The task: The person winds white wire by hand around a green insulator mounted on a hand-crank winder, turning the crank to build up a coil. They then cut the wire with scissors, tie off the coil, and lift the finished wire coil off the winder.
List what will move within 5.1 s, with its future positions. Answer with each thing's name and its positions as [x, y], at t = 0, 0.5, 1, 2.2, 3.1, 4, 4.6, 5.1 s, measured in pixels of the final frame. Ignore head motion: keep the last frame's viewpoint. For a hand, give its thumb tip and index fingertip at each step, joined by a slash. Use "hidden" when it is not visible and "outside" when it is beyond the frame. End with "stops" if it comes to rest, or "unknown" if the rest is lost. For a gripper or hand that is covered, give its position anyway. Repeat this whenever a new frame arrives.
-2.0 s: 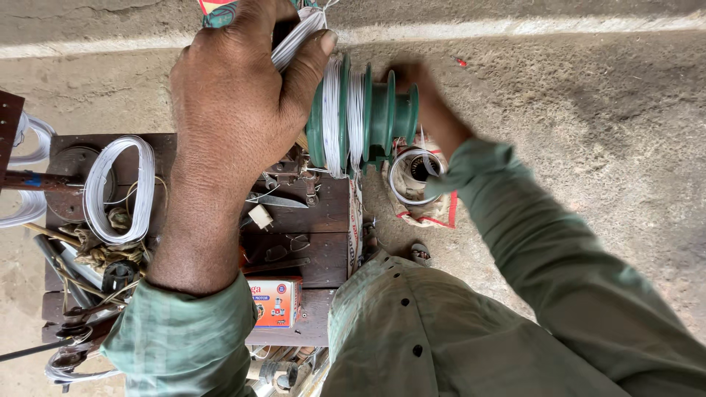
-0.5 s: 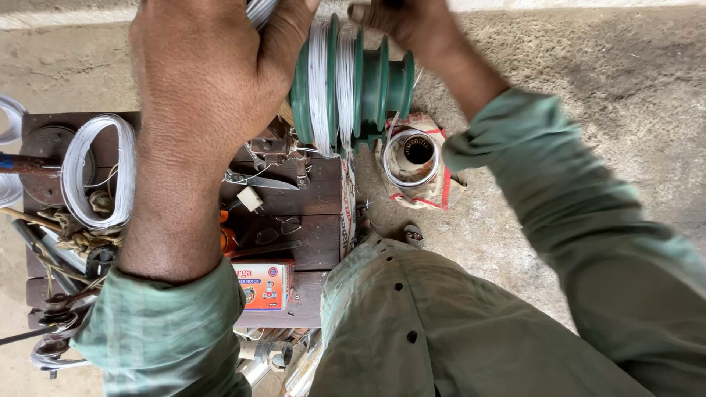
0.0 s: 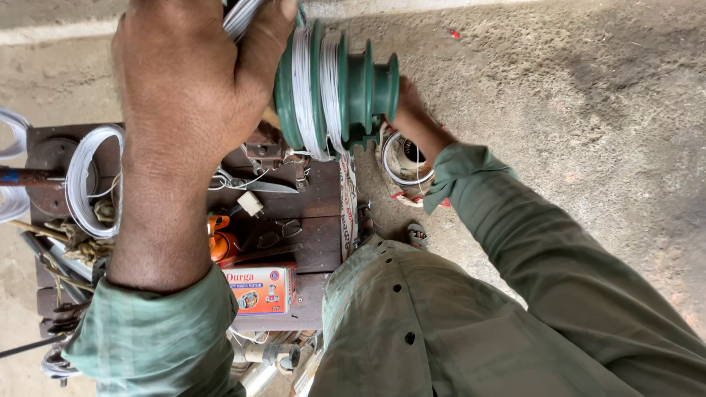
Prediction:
green stepped winding spool: [344, 88] [345, 90] [346, 88] [345, 91] [346, 92] [346, 90] [346, 89] [317, 89]
tied white wire coil: [243, 15] [245, 14] hidden [253, 7] [256, 8] [254, 8] [255, 6] [251, 12]
white wire winding: [329, 94] [332, 95] [332, 94] [329, 96] [328, 99] [325, 103] [324, 102] [307, 92]
left hand: [268, 23]/outside [273, 18]/outside [250, 46]/[235, 45] [279, 14]/outside [282, 10]/outside [283, 9]/outside stops
right hand: [370, 92]/[371, 92] [355, 200]/[367, 192] [371, 43]/[370, 57] [358, 91]/[362, 83] [354, 143]/[363, 147] [352, 170]/[359, 175] [365, 66]/[370, 75] [347, 136]/[365, 105]

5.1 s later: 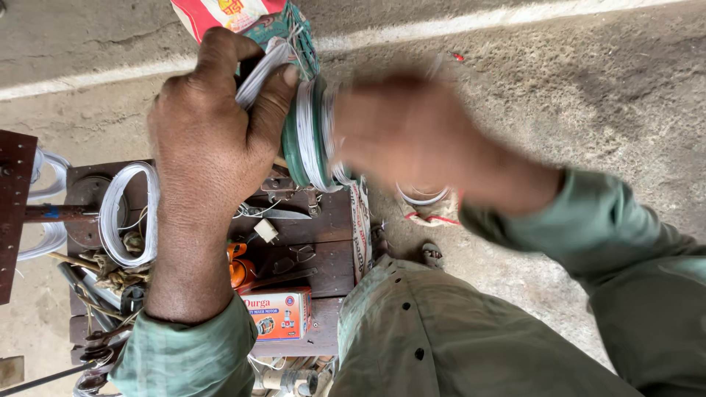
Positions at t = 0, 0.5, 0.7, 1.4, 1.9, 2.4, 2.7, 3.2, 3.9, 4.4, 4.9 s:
green stepped winding spool: [322, 132] [347, 133] [345, 124] [348, 131] stops
white wire winding: [314, 132] [338, 136] [330, 131] [333, 134] [337, 135] [337, 134] [342, 136] [337, 134] [339, 135] [336, 135] [346, 136]
right hand: [352, 169]/[367, 141] [358, 216]/[370, 212] [362, 204]/[362, 185] [364, 236]/[367, 222] [366, 169]/[372, 174] [350, 53]/[373, 52] [361, 203]/[376, 201] [355, 83]/[369, 86] [344, 53]/[369, 57] [373, 229]/[374, 218] [367, 177]/[374, 179]

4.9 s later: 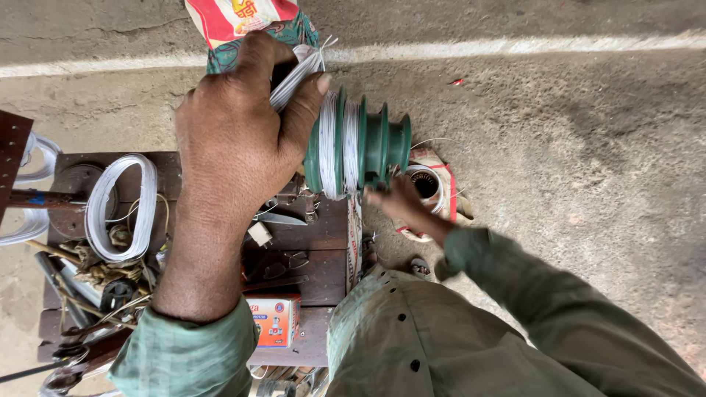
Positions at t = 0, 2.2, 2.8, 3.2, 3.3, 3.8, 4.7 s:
white wire winding: [349, 146] [348, 145] [348, 144] [346, 145] [345, 145] [346, 144] [310, 141]
left hand: [320, 80]/[286, 68] [315, 80]/[283, 69] [317, 78]/[282, 58] [316, 76]/[280, 61] [315, 76]/[280, 63] [319, 77]/[284, 64] [314, 123]/[272, 66]
right hand: [366, 188]/[372, 190] [374, 166]/[381, 163] [368, 94]/[378, 95] [362, 255]/[370, 245] [368, 221]/[377, 211] [364, 198]/[368, 193] [365, 138]/[373, 143]

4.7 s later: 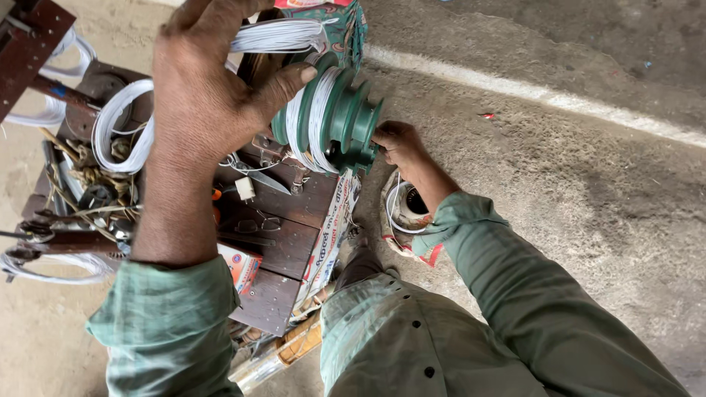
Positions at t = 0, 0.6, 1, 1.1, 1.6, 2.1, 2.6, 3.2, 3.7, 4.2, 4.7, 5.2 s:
green stepped winding spool: [336, 119] [342, 106] [315, 119] [318, 121] [343, 110] [308, 149] [305, 165] [342, 174] [393, 173] [414, 176] [387, 175] [342, 168]
tied white wire coil: [278, 36] [275, 80] [259, 76] [259, 83] [270, 83] [263, 96] [263, 96] [277, 103] [303, 103] [307, 113] [296, 96] [289, 82]
white wire winding: [317, 117] [316, 161] [262, 140] [262, 134] [274, 117] [264, 164] [253, 195] [325, 167] [339, 158] [351, 150] [363, 142] [324, 161]
metal scissors: [254, 174] [254, 174] [254, 174] [254, 174] [254, 174] [254, 174] [254, 174] [254, 174] [254, 174] [242, 171] [252, 158] [260, 73]
left hand: [294, 80]/[263, 12] [316, 108]/[249, 70] [275, 100]/[213, 88] [277, 91]/[212, 86] [312, 77]/[239, 56] [365, 159]/[352, 164] [315, 128]/[316, 141] [344, 144]/[343, 146] [377, 142]/[371, 145] [391, 139]/[385, 143] [372, 132]/[361, 142] [342, 121]/[345, 131]
right hand: [368, 130]/[375, 138] [377, 145]/[383, 153] [382, 132]/[392, 138] [384, 131]/[396, 136] [391, 128]/[401, 132] [383, 121]/[390, 122] [417, 121]/[415, 124] [385, 114]/[375, 119] [264, 130]/[259, 124] [246, 165]/[245, 171] [250, 142]/[244, 148] [277, 64]/[276, 56]

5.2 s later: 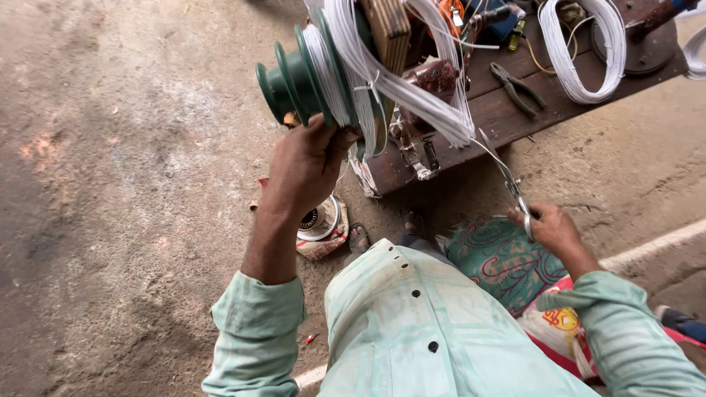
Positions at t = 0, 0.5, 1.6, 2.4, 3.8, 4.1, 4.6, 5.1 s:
green stepped winding spool: [309, 79] [306, 74] [307, 74] [304, 76] [296, 80] [288, 81] [269, 91] [258, 99]
white wire winding: [333, 77] [329, 72] [331, 76] [329, 76] [320, 84] [314, 84] [298, 92] [304, 118]
metal scissors: [510, 182] [499, 114] [417, 196] [417, 204] [392, 194] [397, 195] [438, 227] [483, 120]
left hand: [353, 132]/[346, 132] [351, 125]/[352, 124] [352, 128]/[353, 126] [353, 130]/[354, 124] [346, 131]/[347, 131] [341, 132]/[343, 129] [330, 138]/[332, 130] [324, 150]/[326, 141]
right hand: [506, 209]/[516, 220] [488, 138]/[530, 130] [435, 237]/[448, 200] [431, 246]/[448, 215] [427, 225]/[422, 204] [433, 226]/[430, 207] [454, 246]/[467, 238] [472, 150]/[484, 146]

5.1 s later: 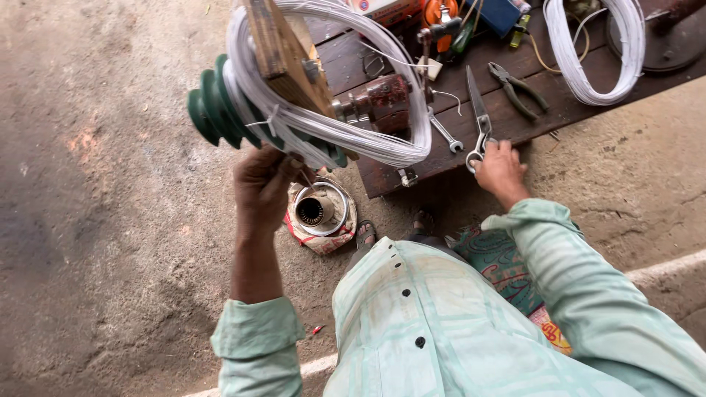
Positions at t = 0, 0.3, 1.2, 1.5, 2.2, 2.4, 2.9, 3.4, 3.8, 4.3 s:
green stepped winding spool: [235, 108] [257, 103] [274, 90] [272, 90] [278, 94] [278, 94] [278, 94] [271, 99] [273, 96] [266, 97]
white wire winding: [276, 127] [286, 115] [304, 104] [303, 104] [306, 104] [305, 101] [308, 101] [305, 108] [302, 105] [297, 107]
left hand: [296, 158]/[298, 149] [310, 172]/[303, 162] [317, 146]/[320, 140] [311, 163]/[322, 144] [325, 182]/[323, 138] [309, 181]/[317, 137] [309, 148]/[332, 143] [317, 142]/[319, 135] [311, 148]/[330, 144] [310, 141]/[326, 151]
right hand: [473, 152]/[487, 148] [375, 216]/[372, 202] [342, 188]/[346, 168] [335, 187]/[342, 169] [311, 195]/[321, 194] [294, 196]/[310, 197] [280, 194]/[303, 190] [338, 193]/[349, 180] [340, 190]/[349, 177] [354, 195]/[362, 185]

